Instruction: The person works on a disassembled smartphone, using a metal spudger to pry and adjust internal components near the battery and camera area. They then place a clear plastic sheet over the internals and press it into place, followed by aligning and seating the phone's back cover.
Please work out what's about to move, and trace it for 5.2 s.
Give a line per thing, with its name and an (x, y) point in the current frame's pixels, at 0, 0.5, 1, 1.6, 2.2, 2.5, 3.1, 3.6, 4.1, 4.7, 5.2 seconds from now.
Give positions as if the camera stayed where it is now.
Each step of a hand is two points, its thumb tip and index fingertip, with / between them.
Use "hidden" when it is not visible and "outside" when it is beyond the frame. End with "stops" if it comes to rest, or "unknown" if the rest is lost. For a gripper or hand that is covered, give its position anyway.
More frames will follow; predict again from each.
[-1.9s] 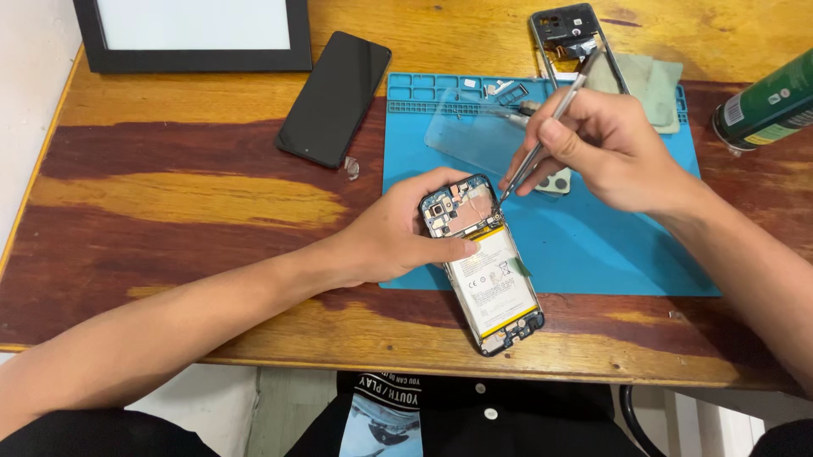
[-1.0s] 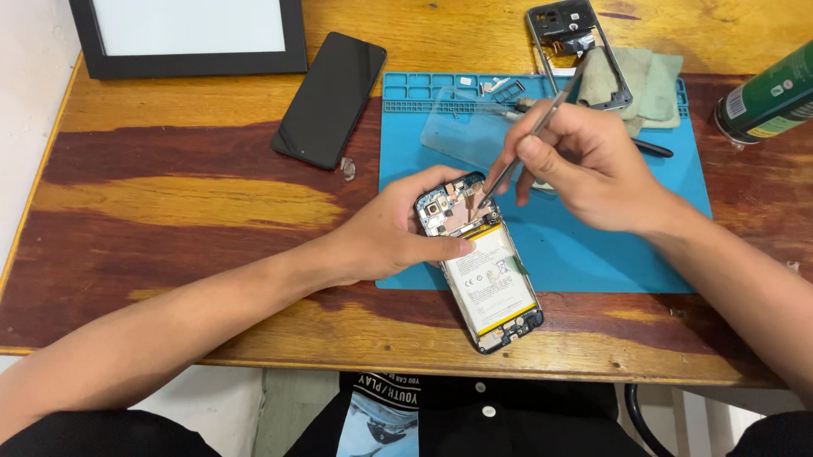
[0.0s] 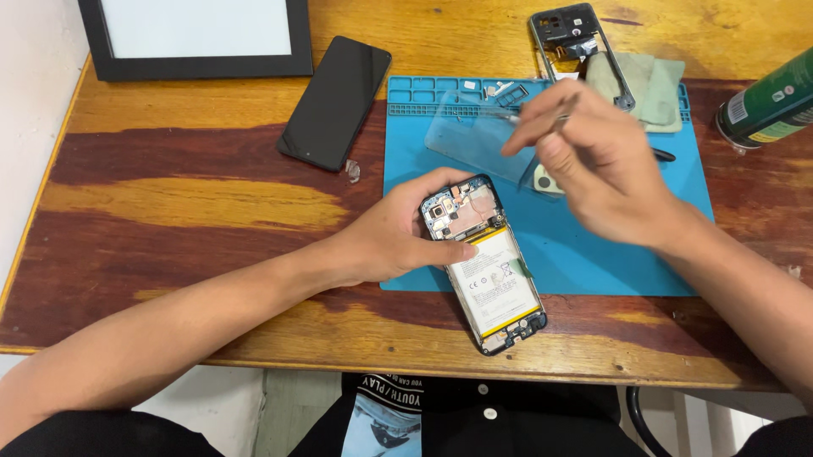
metal spudger: (556, 124) (589, 123) (587, 129) (563, 109) (565, 109) (627, 83) (527, 172) (528, 170) (528, 164) (526, 169) (514, 177)
left hand: (474, 255)/(488, 194) (476, 239)/(490, 194) (475, 238)/(490, 195) (477, 236)/(490, 194) (473, 206)/(466, 203) (473, 213)/(460, 211) (461, 192)/(470, 189) (433, 159)/(475, 166) (475, 214)/(476, 190) (464, 209)/(474, 173) (436, 165)/(478, 165)
right hand: (540, 149)/(521, 150) (564, 117)/(564, 119) (555, 123)/(555, 127) (565, 86)/(547, 116) (572, 80)/(548, 116) (666, 38)/(614, 75) (491, 185)/(501, 194) (496, 183)/(494, 185) (502, 176)/(493, 181) (500, 186)/(489, 174) (489, 245)/(471, 185)

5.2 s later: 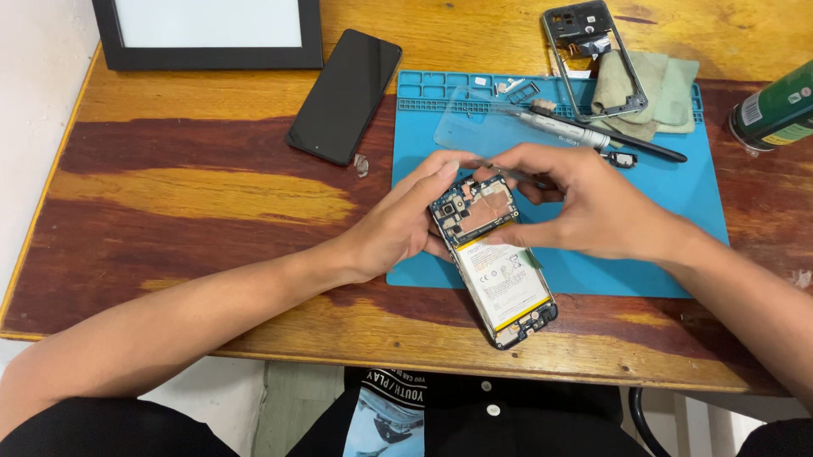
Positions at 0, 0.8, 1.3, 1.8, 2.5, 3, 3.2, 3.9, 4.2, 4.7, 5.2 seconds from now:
metal spudger: (521, 176) (526, 182) (522, 186) (536, 178) (575, 211) (529, 292) (527, 299) (542, 307) (546, 305) (544, 299) (578, 277)
left hand: (443, 163)/(484, 164) (448, 166)/(486, 165) (467, 200)/(482, 165) (479, 248)/(492, 160) (474, 246)/(492, 167) stops
right hand: (495, 244)/(478, 184) (497, 244)/(479, 191) (488, 236)/(470, 166) (498, 234)/(496, 169) (565, 225)/(565, 205) (588, 338)/(535, 294) (569, 343)/(541, 309) (577, 363)/(575, 346) (575, 359)/(575, 335) (600, 357)/(576, 330) (612, 328)/(602, 302)

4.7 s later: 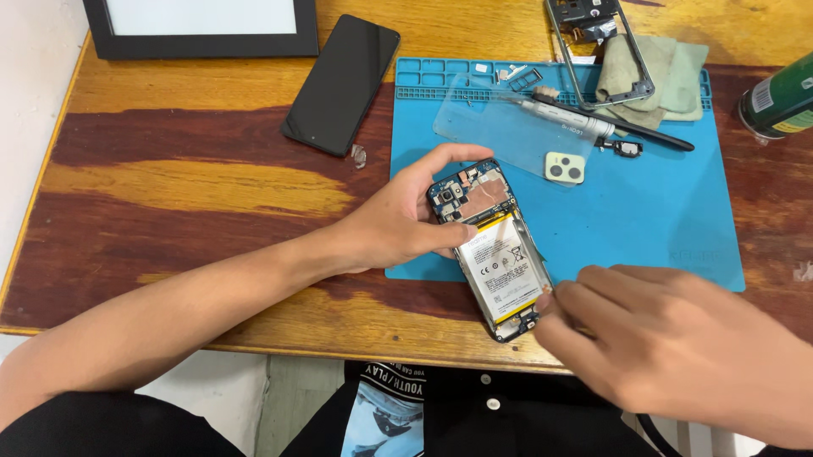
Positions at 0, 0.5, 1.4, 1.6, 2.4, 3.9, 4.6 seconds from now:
opened smartphone with exposed battery: (490, 250) (493, 253) (493, 224) stops
metal spudger: (546, 293) (582, 271) (564, 178) (563, 177) (561, 157) (545, 185) (526, 171)
left hand: (472, 235)/(493, 159) (472, 239)/(495, 162) (470, 217)/(475, 138) stops
right hand: (603, 353)/(579, 325) (616, 324)/(606, 297) (590, 188)/(589, 189) (561, 188)/(557, 203) (577, 165)/(534, 161) (595, 199)/(535, 180) (510, 208)/(520, 178)

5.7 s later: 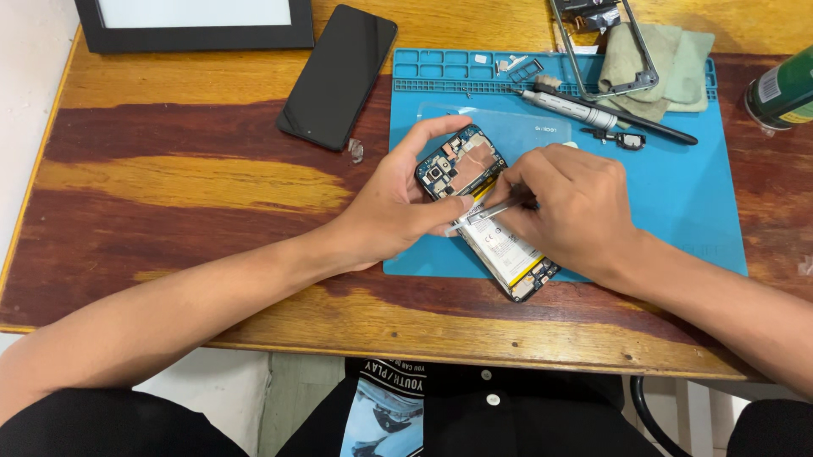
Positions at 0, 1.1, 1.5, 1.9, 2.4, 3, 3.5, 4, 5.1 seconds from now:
opened smartphone with exposed battery: (488, 213) (491, 213) (492, 214) (491, 216) (493, 214) (502, 214) (501, 204) (498, 204) (497, 185)
metal spudger: (511, 203) (539, 205) (522, 206) (538, 191) (530, 187) (539, 180) (524, 195) (552, 177) (548, 183)
left hand: (470, 206)/(474, 128) (468, 206)/(471, 127) (468, 209)/(471, 127) (467, 208)/(472, 130) (468, 203)/(473, 128) (471, 196)/(482, 115) (468, 191)/(491, 145) (452, 159)/(488, 144) (466, 177)/(480, 129)
right hand: (494, 206)/(512, 190) (542, 219)/(544, 212) (519, 208)/(532, 234) (547, 199)/(521, 176) (584, 196)/(532, 178) (549, 208)/(508, 162) (524, 219)/(490, 159) (504, 279)/(493, 161) (505, 253)/(485, 160)

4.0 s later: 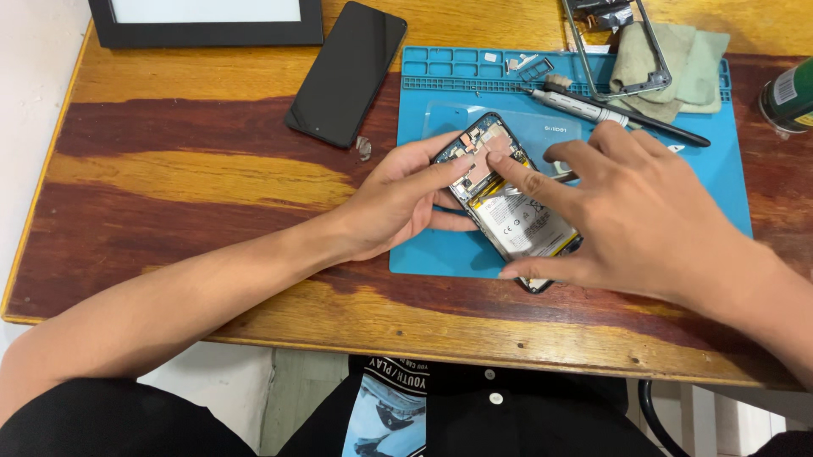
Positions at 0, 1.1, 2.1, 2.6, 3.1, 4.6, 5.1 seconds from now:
opened smartphone with exposed battery: (507, 203) (506, 184) (516, 177) (511, 177) (516, 186) (535, 214) (537, 210)
metal spudger: (561, 176) (558, 183) (556, 158) (554, 162) (519, 168) (539, 201) (549, 201)
left hand: (461, 158)/(497, 143) (474, 176)/(490, 128) (474, 188)/(491, 109) (471, 186)/(493, 118) (483, 188)/(486, 133) (476, 255)/(493, 204) (479, 250)/(495, 206)
right hand: (511, 279)/(502, 160) (513, 253)/(494, 159) (530, 247)/(501, 148) (524, 250)/(500, 148) (545, 250)/(506, 147) (527, 263)/(514, 187) (535, 257)/(525, 185)

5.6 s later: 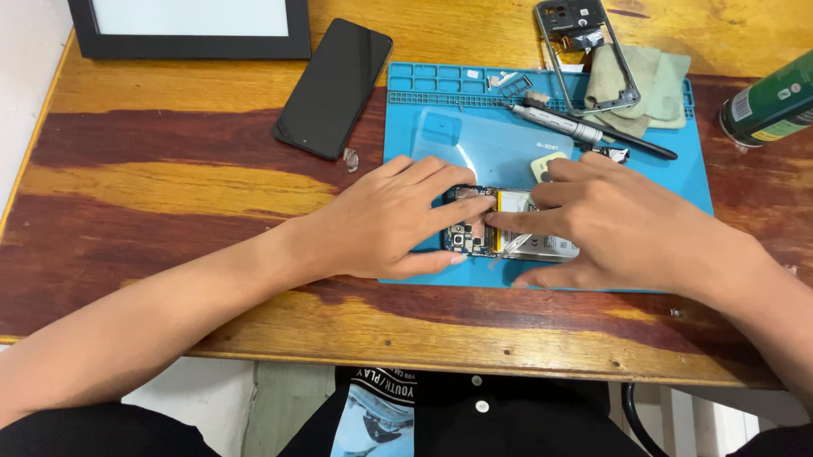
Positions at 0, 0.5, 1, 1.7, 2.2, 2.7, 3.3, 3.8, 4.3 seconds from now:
opened smartphone with exposed battery: (514, 225) (511, 223) (512, 226) (510, 228) (510, 229) (505, 227) (523, 235) (518, 240) (505, 239)
metal spudger: (523, 239) (521, 248) (520, 240) (520, 242) (517, 241) (510, 251) (556, 178) (564, 200) (540, 236)
left hand: (459, 261)/(484, 203) (456, 260)/(481, 200) (452, 264)/(475, 198) (454, 262)/(478, 207) (452, 263)/(473, 220) (453, 262)/(472, 211) (457, 264)/(474, 230) (449, 274)/(502, 204) (446, 271)/(492, 211)
right hand: (525, 292)/(488, 218) (511, 283)/(487, 222) (512, 273)/(492, 227) (517, 270)/(497, 230) (510, 270)/(497, 231) (506, 272)/(494, 227) (561, 170)/(558, 152) (549, 227)/(519, 207) (549, 254)/(522, 223)

